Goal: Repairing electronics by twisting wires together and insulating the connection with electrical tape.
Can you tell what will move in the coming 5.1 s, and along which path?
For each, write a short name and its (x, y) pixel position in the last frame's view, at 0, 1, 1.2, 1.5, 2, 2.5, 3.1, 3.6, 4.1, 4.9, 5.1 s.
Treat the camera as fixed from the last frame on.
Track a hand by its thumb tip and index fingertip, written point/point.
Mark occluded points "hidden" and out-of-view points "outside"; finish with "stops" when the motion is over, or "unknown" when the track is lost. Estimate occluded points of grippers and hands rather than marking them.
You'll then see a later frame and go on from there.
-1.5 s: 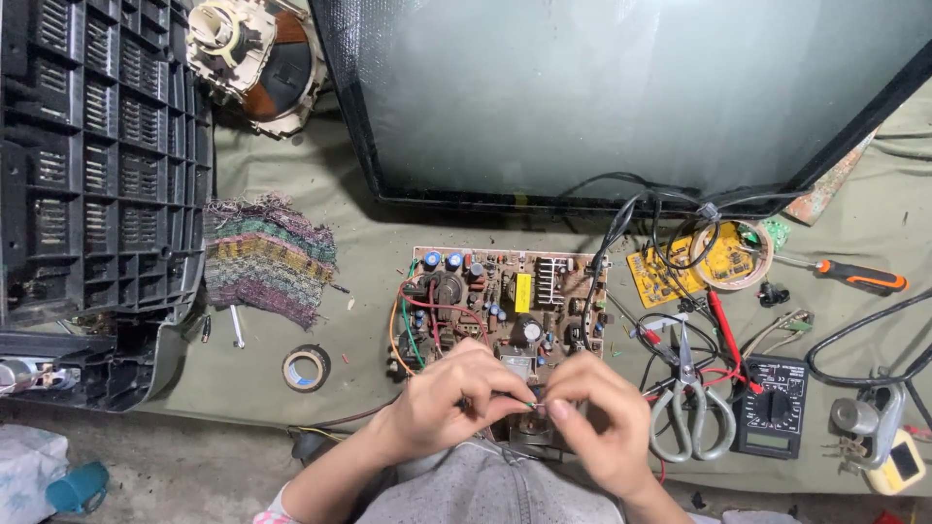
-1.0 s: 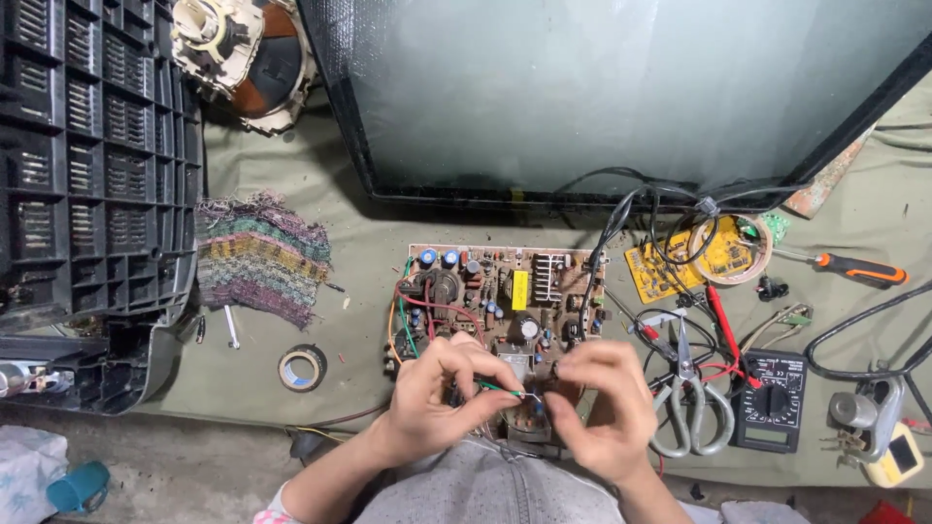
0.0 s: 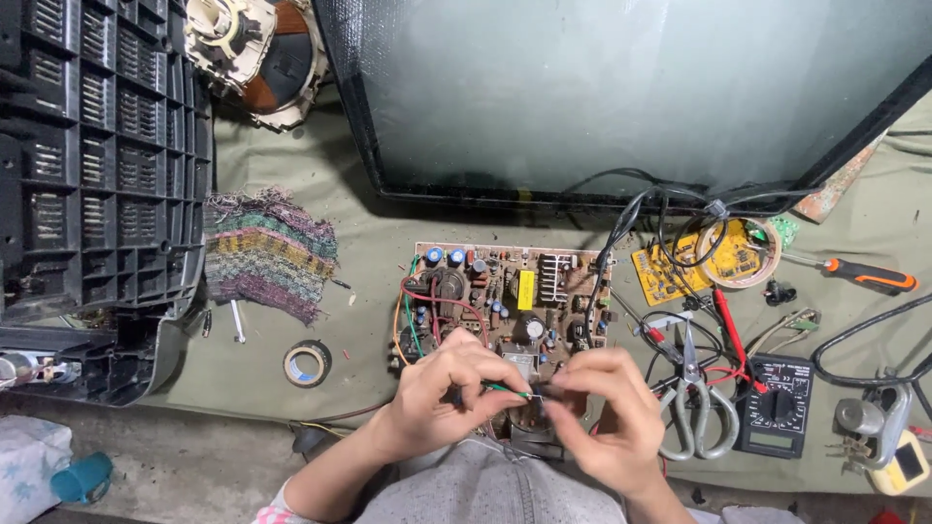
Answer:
green wire: (498, 387) (478, 386) (476, 387) (490, 388) (471, 386) (479, 387) (473, 381) (473, 386) (475, 378) (483, 380) (486, 379)
left hand: (518, 398)/(469, 395) (502, 403)/(448, 371) (503, 403)/(451, 372) (516, 397)/(464, 398) (491, 401)/(441, 370) (499, 399)/(446, 381) (497, 401)/(439, 369) (497, 404)/(446, 370) (503, 374)/(495, 357) (502, 394)/(452, 372) (515, 386)/(493, 386)
right hand: (548, 406)/(559, 378) (551, 403)/(556, 392) (546, 399)/(545, 393) (547, 404)/(546, 397) (535, 410)/(541, 388) (539, 402)/(543, 394) (547, 403)/(551, 392) (539, 392)/(548, 382) (511, 418)/(516, 407) (526, 391)/(535, 385) (541, 385)/(541, 374)

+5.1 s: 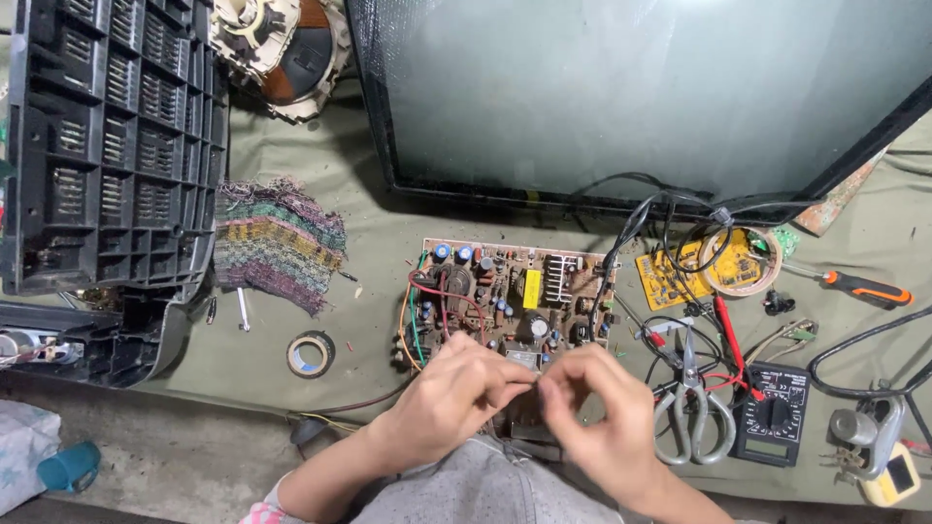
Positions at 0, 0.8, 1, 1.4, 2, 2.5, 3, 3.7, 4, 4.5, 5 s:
green wire: (492, 386) (486, 399) (495, 390) (497, 386) (485, 391) (474, 392) (465, 391) stops
red wire: (460, 295) (460, 295) (460, 295) (502, 313) (493, 330) (490, 321) (488, 314) (472, 327) (476, 325) (481, 321) (485, 306)
left hand: (522, 393)/(501, 393) (511, 417)/(465, 374) (517, 404)/(470, 384) (525, 395)/(472, 381) (496, 393)/(515, 376) (484, 401)/(498, 379) (482, 399)/(491, 399) (477, 372)/(492, 357) (484, 380)/(488, 362) (484, 375)/(481, 369) (478, 391)/(466, 398)
right hand: (545, 394)/(546, 383) (537, 416)/(540, 404) (545, 408)/(546, 397) (547, 398)/(534, 366) (526, 404)/(531, 390) (519, 402)/(519, 390) (504, 392)/(518, 392) (524, 385)/(516, 372) (518, 391)/(506, 375) (517, 398)/(505, 377) (510, 398)/(495, 380)

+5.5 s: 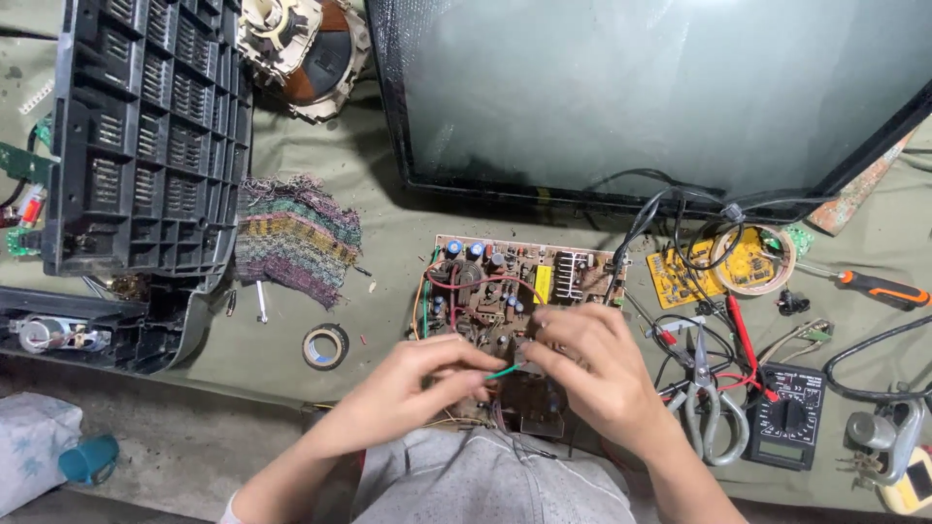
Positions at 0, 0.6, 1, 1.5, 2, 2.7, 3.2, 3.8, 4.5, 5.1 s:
roll of black electrical tape: (325, 346) (325, 346) (377, 348) (550, 366) (550, 370) (542, 360) (540, 357) (536, 372) (630, 344) (586, 346)
green wire: (495, 374) (389, 354) stops
red wire: (507, 279) (474, 320) stops
left hand: (475, 381)/(497, 371) (347, 359)/(291, 311) (389, 375)/(358, 317) (516, 407)/(509, 369) (521, 399)/(504, 352) (507, 382)/(510, 366) (494, 378)/(512, 370) (506, 385)/(502, 401) (566, 463)/(591, 481) (562, 425)/(546, 338)
right hand: (540, 357)/(529, 343) (574, 371)/(535, 341) (514, 400)/(498, 365) (537, 405)/(543, 378) (518, 407)/(538, 380) (526, 391)/(528, 369) (526, 388)/(528, 361) (521, 414)/(525, 392) (605, 372)/(631, 343) (559, 383)/(575, 352)

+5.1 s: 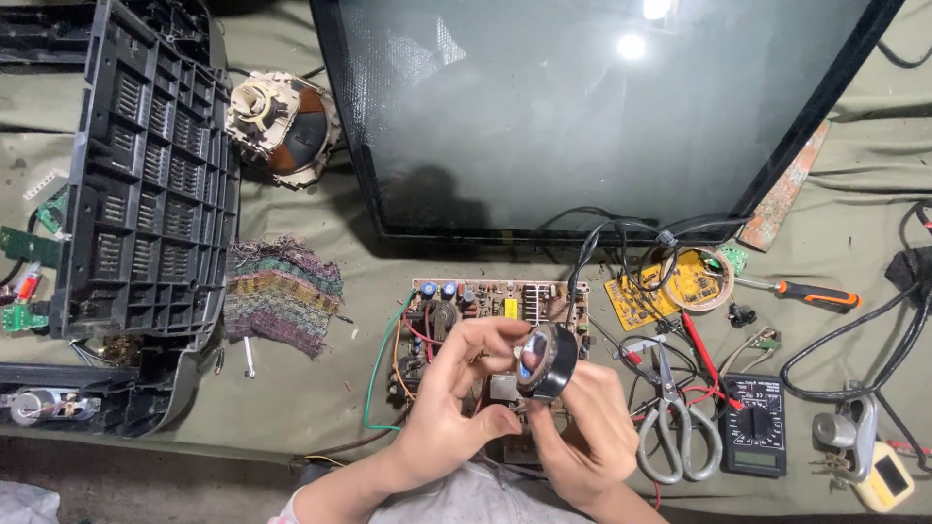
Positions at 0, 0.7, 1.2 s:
roll of black electrical tape: (546, 361) (525, 381) (524, 386)
left hand: (519, 425)/(507, 355) (529, 427)/(486, 335) (517, 429)/(488, 354)
right hand: (530, 400)/(537, 368) (560, 391)/(525, 362) (562, 388)/(525, 377)

